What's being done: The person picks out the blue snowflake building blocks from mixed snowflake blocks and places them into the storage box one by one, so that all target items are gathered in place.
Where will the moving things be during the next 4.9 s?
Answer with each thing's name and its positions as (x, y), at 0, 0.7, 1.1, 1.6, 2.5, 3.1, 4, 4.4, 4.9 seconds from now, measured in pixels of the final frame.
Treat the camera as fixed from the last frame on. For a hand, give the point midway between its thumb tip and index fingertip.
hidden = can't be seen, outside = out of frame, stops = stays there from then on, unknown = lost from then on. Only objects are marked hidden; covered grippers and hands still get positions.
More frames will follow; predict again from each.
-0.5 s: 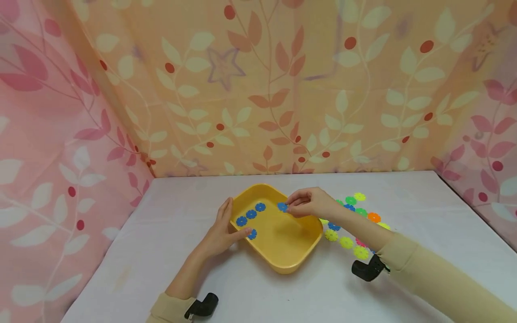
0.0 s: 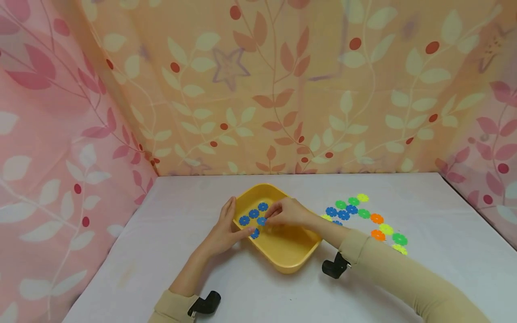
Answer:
right hand: (264, 222) (265, 224) (264, 221) (297, 199) (351, 214) (341, 225) stops

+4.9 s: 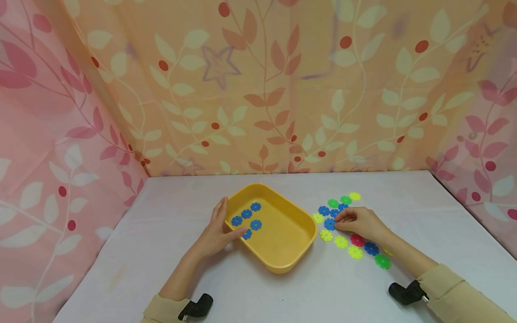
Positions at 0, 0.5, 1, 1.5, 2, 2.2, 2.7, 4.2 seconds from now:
blue snowflake block: (330, 224) (329, 224) (318, 204) (264, 213) (269, 226) (269, 226) (268, 223) (267, 217)
right hand: (334, 225) (333, 224) (323, 204) (270, 211) (269, 223) (270, 223) (268, 225) (267, 217)

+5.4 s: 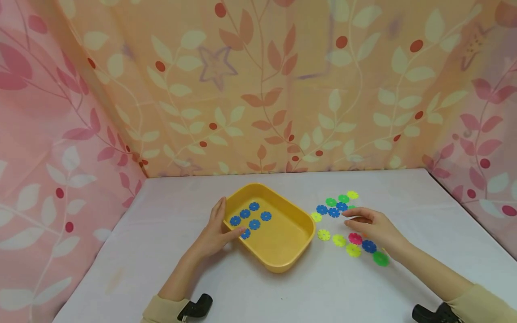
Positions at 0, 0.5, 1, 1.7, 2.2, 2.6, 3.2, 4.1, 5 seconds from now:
blue snowflake block: (369, 246) (368, 246) (361, 241) (358, 240) (351, 235) (333, 224) (270, 224) (256, 243) (254, 244)
pink snowflake block: (355, 239) (355, 239) (349, 235) (346, 232) stops
right hand: (343, 220) (367, 240) (362, 242) (359, 240) (353, 233) (336, 225) (272, 224) (254, 244) (254, 239)

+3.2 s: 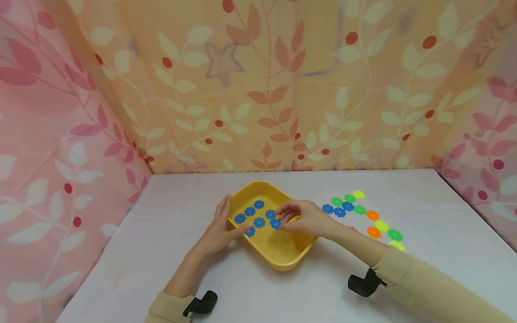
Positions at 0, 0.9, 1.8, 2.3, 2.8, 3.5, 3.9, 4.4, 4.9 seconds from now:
blue snowflake block: (275, 223) (260, 241) stops
blue snowflake block: (339, 212) (339, 212) (339, 212) (339, 212) (339, 212) (339, 213) (338, 215) (337, 215) (327, 208)
right hand: (278, 223) (259, 242) (258, 237) (302, 201) (342, 211) (342, 214) (341, 215) (341, 215) (334, 208)

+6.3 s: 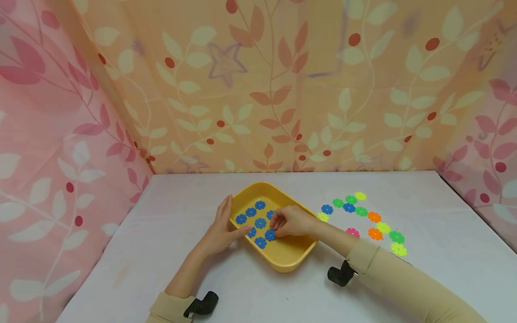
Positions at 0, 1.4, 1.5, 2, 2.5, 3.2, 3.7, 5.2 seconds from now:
blue snowflake block: (327, 209) (327, 209) (327, 209) (327, 209) (327, 209) (325, 210) (326, 209) (310, 199)
right hand: (272, 233) (298, 202) (307, 200) (333, 206) (330, 208) (329, 209) (330, 210) (318, 202)

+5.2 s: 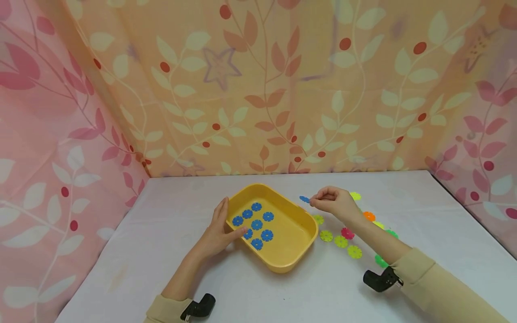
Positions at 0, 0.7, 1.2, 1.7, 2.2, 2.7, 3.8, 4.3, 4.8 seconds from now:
blue snowflake block: (305, 199) (270, 222) (274, 229) (279, 229) stops
right hand: (313, 202) (274, 221) (277, 226) (281, 227) (280, 227) (279, 229) (334, 197) (348, 210) (347, 210)

